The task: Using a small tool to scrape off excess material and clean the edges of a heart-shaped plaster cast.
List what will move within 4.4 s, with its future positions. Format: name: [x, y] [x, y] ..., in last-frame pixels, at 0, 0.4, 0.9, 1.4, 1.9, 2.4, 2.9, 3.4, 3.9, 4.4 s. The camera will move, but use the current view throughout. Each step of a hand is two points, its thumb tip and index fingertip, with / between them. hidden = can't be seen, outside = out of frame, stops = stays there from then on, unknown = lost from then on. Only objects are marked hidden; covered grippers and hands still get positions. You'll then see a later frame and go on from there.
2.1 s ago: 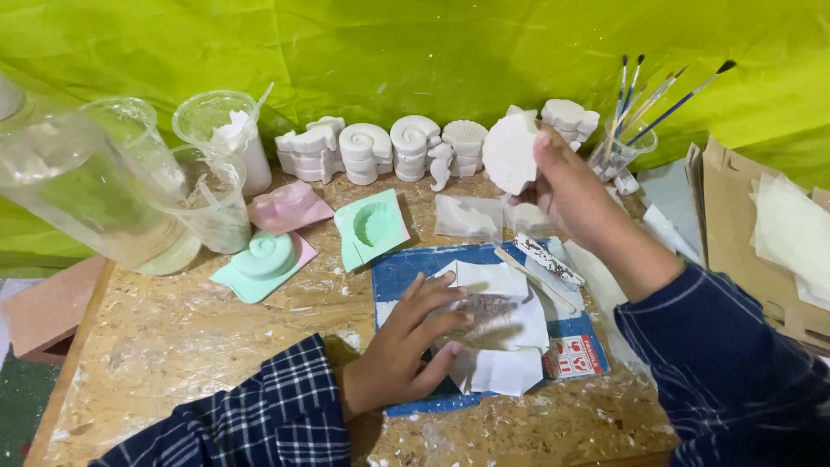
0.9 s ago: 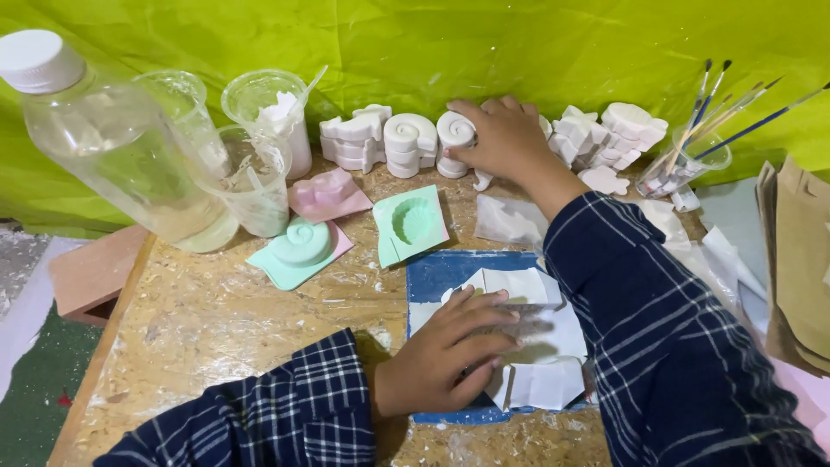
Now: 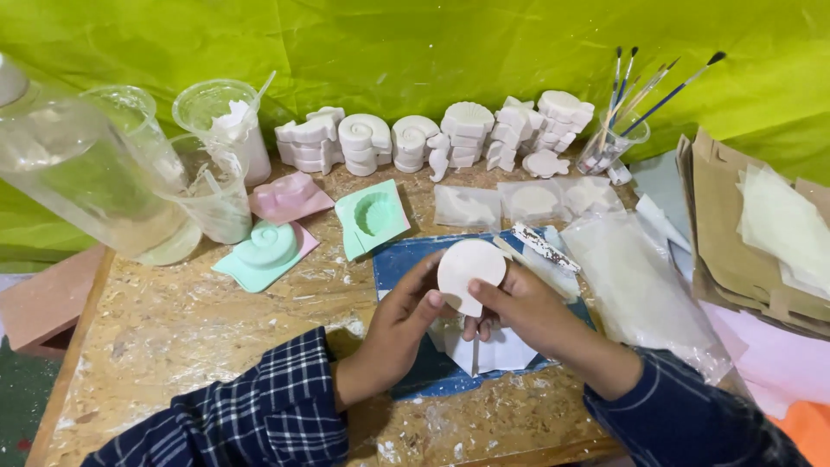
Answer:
white spiral shell plaster cast: [471, 274] [456, 291] [441, 288] [453, 282] [459, 282] [445, 269] [450, 280] stops
small plaster-speckled scraping tool: [546, 248] [546, 248] [527, 240] [534, 239] [543, 227] [528, 246] [497, 277] [489, 290] [496, 286] [483, 304]
left hand: [438, 295]/[445, 251] [441, 300]/[446, 280] [433, 287]/[447, 269] [457, 311]/[451, 255] [463, 327]/[448, 251] [456, 309]/[430, 238] [461, 321]/[439, 245] [457, 315]/[433, 243] [462, 330]/[441, 252] [458, 323]/[435, 248]
right hand: [467, 283]/[459, 282] [541, 251]/[532, 240] [525, 266]/[522, 258] [540, 237]/[540, 219] [537, 236]/[539, 212] [550, 254]/[527, 231] [499, 291]/[483, 261] [491, 303]/[474, 274] [499, 302]/[487, 271] [488, 321]/[473, 290]

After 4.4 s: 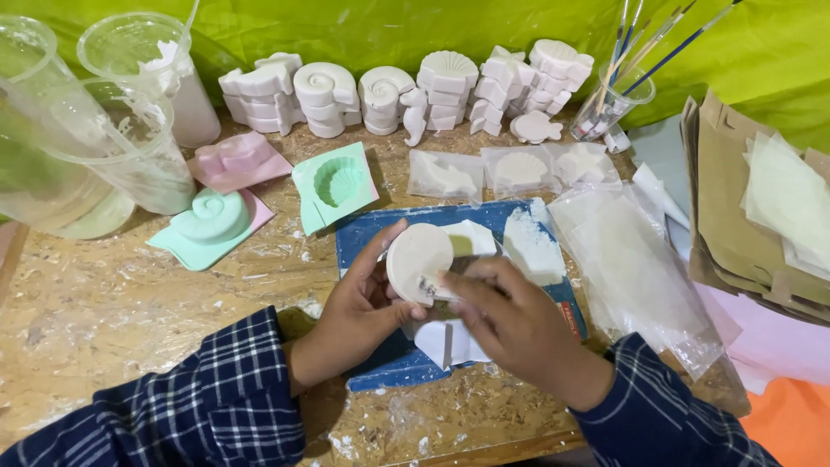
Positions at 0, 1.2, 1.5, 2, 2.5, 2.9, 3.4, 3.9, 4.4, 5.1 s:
small plaster-speckled scraping tool: [447, 294] [474, 264] [475, 264] [446, 303] [469, 271] [457, 293] [473, 266] [446, 305] [471, 265] [464, 273]
left hand: [423, 313]/[401, 224] [429, 319]/[406, 227] [428, 321]/[408, 231] [426, 311]/[403, 220] [423, 308]/[396, 220] [420, 306]/[391, 218] [425, 312]/[400, 224] [428, 316]/[405, 228] [429, 321]/[409, 230] [424, 325]/[407, 243]
right hand: [460, 307]/[442, 274] [480, 271]/[465, 242] [482, 272]/[465, 244] [458, 307]/[435, 283] [474, 281]/[457, 252] [459, 300]/[440, 271] [482, 276]/[461, 245] [457, 309]/[436, 284] [477, 275]/[461, 247] [469, 285]/[454, 252]

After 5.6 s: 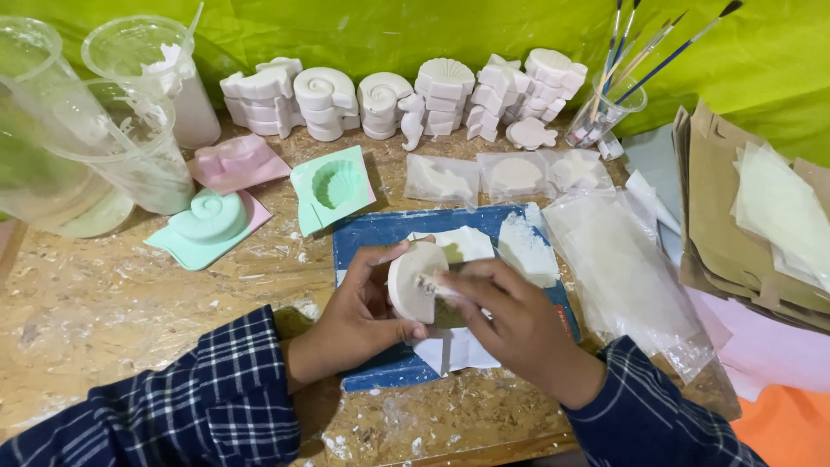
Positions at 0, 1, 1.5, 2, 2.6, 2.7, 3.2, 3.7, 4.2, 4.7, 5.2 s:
white spiral shell plaster cast: [418, 280] [427, 298] [427, 294] [425, 299] [424, 295] [426, 292] [421, 289] [417, 279] [413, 276] [412, 273] [407, 266]
small plaster-speckled scraping tool: [450, 292] [464, 280] [432, 329] [451, 294] [456, 292] [432, 332] [470, 268] [440, 309] [462, 277] stops
left hand: [421, 334]/[406, 251] [428, 353]/[417, 268] [428, 353]/[420, 273] [428, 351]/[423, 270] [427, 348]/[418, 266] [430, 349]/[420, 267] [425, 341]/[411, 259] [423, 327]/[404, 241] [425, 322]/[405, 238] [425, 320]/[404, 237] [415, 307]/[397, 227]
right hand: [456, 300]/[440, 273] [466, 290]/[456, 259] [447, 329]/[430, 307] [456, 306]/[448, 275] [457, 303]/[445, 273] [436, 340]/[425, 311] [475, 278]/[460, 245] [451, 313]/[430, 288] [468, 285]/[450, 258] stops

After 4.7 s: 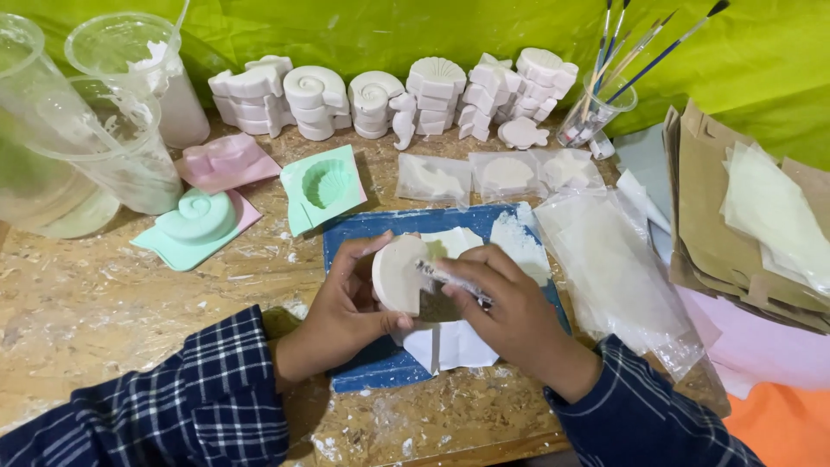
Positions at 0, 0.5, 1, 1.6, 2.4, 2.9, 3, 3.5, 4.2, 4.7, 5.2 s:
small plaster-speckled scraping tool: [453, 282] [455, 278] [444, 293] [454, 283] [456, 279] [443, 296] [458, 277] [446, 297] [459, 280] [445, 301] [452, 287]
left hand: [414, 320]/[393, 236] [404, 307]/[386, 226] [399, 305]/[385, 226] [401, 314]/[388, 233] [402, 311]/[383, 230] [399, 315]/[386, 231] [401, 321]/[392, 236] [390, 319]/[397, 243] [386, 314]/[396, 241] [391, 318]/[387, 244] [397, 320]/[382, 245]
right hand: [456, 288]/[439, 259] [455, 284]/[441, 259] [442, 298]/[426, 272] [452, 289]/[437, 264] [456, 286]/[442, 261] [445, 302]/[427, 276] [458, 284]/[443, 259] [451, 306]/[441, 280] [459, 290]/[450, 261] [444, 312]/[437, 280] [447, 300]/[438, 265]

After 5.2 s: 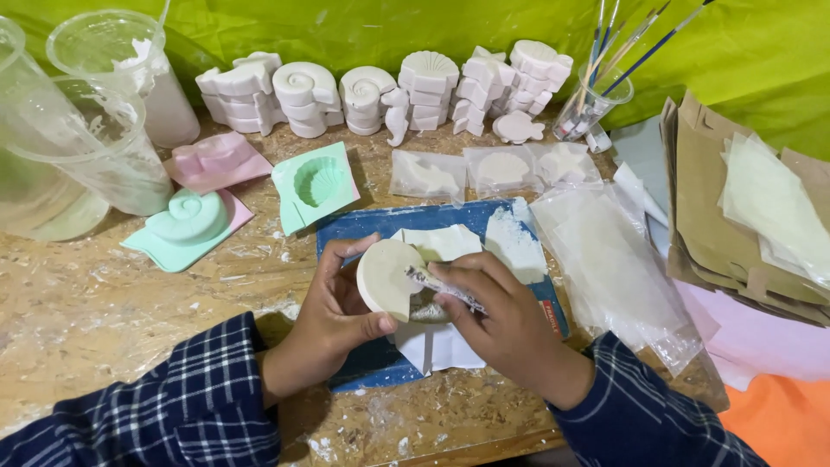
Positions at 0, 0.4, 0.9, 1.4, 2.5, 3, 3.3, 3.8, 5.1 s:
white spiral shell plaster cast: [389, 276] [389, 277] [386, 273] [386, 272] [387, 274] [388, 274] [389, 276] [391, 274] [384, 259]
left hand: [390, 323]/[375, 246] [391, 322]/[375, 247] [387, 318]/[369, 245] [388, 315]/[366, 244] [391, 321]/[369, 246] [391, 322]/[369, 248] [393, 325]/[370, 251] [398, 317]/[377, 242] [398, 294]/[388, 220]
right hand: [441, 300]/[432, 266] [437, 313]/[428, 278] [444, 301]/[434, 264] [451, 288]/[442, 252] [450, 290]/[443, 256] [440, 305]/[433, 269] [438, 311]/[428, 277] [446, 287]/[431, 261] [446, 291]/[434, 258]

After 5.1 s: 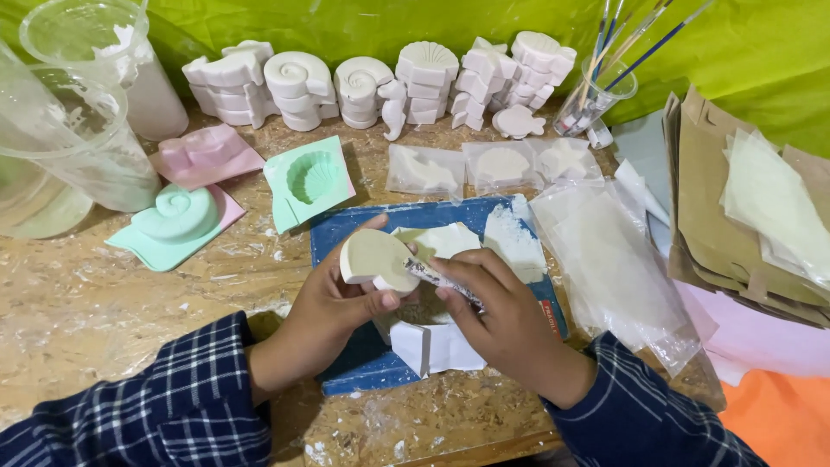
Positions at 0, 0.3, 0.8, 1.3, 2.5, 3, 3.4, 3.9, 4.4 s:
white spiral shell plaster cast: [380, 261] [383, 265] [386, 267] [390, 267] [393, 271] [395, 272] [395, 274] [392, 273] [389, 270]
small plaster-speckled scraping tool: [442, 282] [446, 274] [432, 297] [444, 281] [449, 271] [440, 290] [450, 267] [431, 300] [442, 284]
left hand: [395, 298]/[384, 219] [391, 301]/[388, 223] [383, 296]/[387, 225] [373, 288]/[390, 226] [382, 300]/[382, 232] [368, 286]/[386, 218] [378, 305]/[387, 220] [374, 303]/[388, 220] [371, 294]/[386, 220]
right hand: [444, 294]/[432, 259] [449, 288]/[436, 253] [441, 312]/[427, 279] [446, 296]/[434, 254] [450, 285]/[438, 249] [449, 302]/[429, 267] [454, 280]/[439, 244] [442, 312]/[426, 280] [446, 299]/[434, 262]

